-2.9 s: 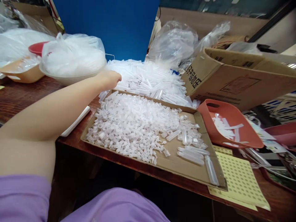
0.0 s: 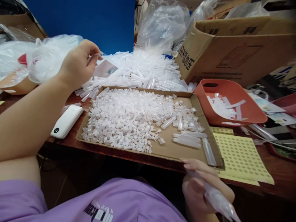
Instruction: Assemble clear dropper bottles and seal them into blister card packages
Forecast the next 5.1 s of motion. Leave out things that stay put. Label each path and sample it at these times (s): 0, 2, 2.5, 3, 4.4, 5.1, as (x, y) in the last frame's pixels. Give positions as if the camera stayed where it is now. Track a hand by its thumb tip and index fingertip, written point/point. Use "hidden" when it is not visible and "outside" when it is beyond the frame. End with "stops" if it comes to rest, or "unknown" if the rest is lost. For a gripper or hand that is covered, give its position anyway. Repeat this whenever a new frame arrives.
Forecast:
pair of capped clear dropper bottles: (217, 199) (164, 180) (161, 183) (162, 182) (151, 179) (153, 182)
clear package with printed card: (105, 68) (143, 154) (140, 157) (138, 157) (147, 131) (148, 142)
white adhesive liner strip: hidden hidden (124, 204) (124, 205) (140, 173) (142, 186)
right hand: (191, 173)/(191, 171) (149, 178)/(147, 177) (146, 181)/(144, 179) (145, 181)/(144, 179) (140, 191)/(140, 198) (162, 191)/(145, 182)

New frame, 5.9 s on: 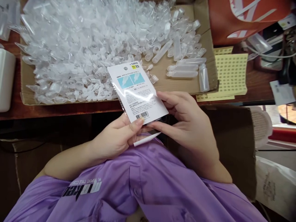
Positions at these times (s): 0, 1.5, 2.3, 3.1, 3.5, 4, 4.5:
clear package with printed card: (137, 93) (133, 105) (136, 102) (139, 96) (137, 93) (139, 90) (141, 84)
white adhesive liner strip: (147, 139) (144, 143) (146, 145) (141, 140) (138, 138) (137, 135) (143, 132)
left hand: (146, 117)/(152, 103) (146, 113)/(149, 103) (150, 113)/(152, 103) (144, 126)/(142, 107) (141, 126)/(139, 108) (137, 123)/(138, 105) (139, 117)/(140, 102)
right hand: (149, 123)/(153, 92) (152, 128)/(149, 105) (157, 123)/(153, 103) (148, 128)/(151, 99) (148, 124)/(155, 101) (148, 123)/(155, 104) (149, 138)/(142, 137)

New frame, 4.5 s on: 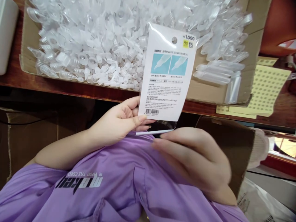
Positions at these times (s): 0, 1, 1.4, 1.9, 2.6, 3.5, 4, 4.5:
clear package with printed card: (168, 75) (161, 78) (169, 87) (175, 84) (174, 78) (171, 76) (174, 76) (175, 78)
white adhesive liner strip: (154, 132) outside outside hidden hidden hidden hidden hidden
left hand: (154, 115)/(158, 98) (150, 115)/(151, 96) (162, 117)/(162, 103) (162, 115)/(165, 101) (160, 115)/(173, 102) (168, 115)/(177, 120) (165, 112)/(174, 119) (161, 115)/(173, 113)
right hand: (160, 141)/(154, 138) outside outside (191, 128)/(188, 130) (156, 123)/(153, 125) (151, 108)/(153, 112) (152, 109)/(153, 110) (157, 110)/(156, 112)

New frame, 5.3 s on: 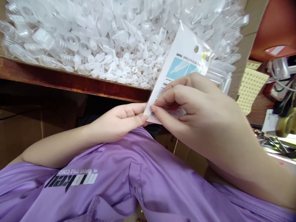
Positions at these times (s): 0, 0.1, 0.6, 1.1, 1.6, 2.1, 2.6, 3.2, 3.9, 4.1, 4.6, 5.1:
clear package with printed card: (179, 73) (180, 73) (182, 72) (178, 78) (173, 81) (170, 80) (155, 87) (145, 95) (161, 129) (162, 133) (171, 138) (188, 96)
left hand: (164, 114)/(175, 112) (164, 114)/(175, 111) (158, 111)/(170, 109) (149, 108)/(162, 101) (161, 119)/(164, 105) (160, 120)/(167, 114) (151, 122)/(156, 112) (131, 134)/(131, 129) (158, 120)/(154, 126) (165, 128)/(154, 135) (152, 121)/(172, 135) unknown

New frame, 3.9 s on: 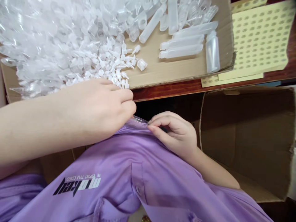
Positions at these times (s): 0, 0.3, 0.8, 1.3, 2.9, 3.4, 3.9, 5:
clear package with printed card: (134, 125) (135, 129) (133, 132) (131, 90) hidden hidden hidden hidden
clear plastic bottle body: (181, 52) (181, 52) (181, 52) (181, 52) (181, 52) (169, 58) (183, 55) (105, 109)
left hand: (121, 118)/(120, 125) (124, 124)/(119, 133) (116, 120)/(119, 130) (40, 93)/(85, 98) unknown
right hand: (147, 126)/(150, 130) (147, 124)/(153, 129) (143, 126)/(148, 126) (174, 105)/(170, 109) (193, 29)/(184, 35) (172, 56)/(167, 57) (180, 60)/outside (97, 101)/(104, 76)

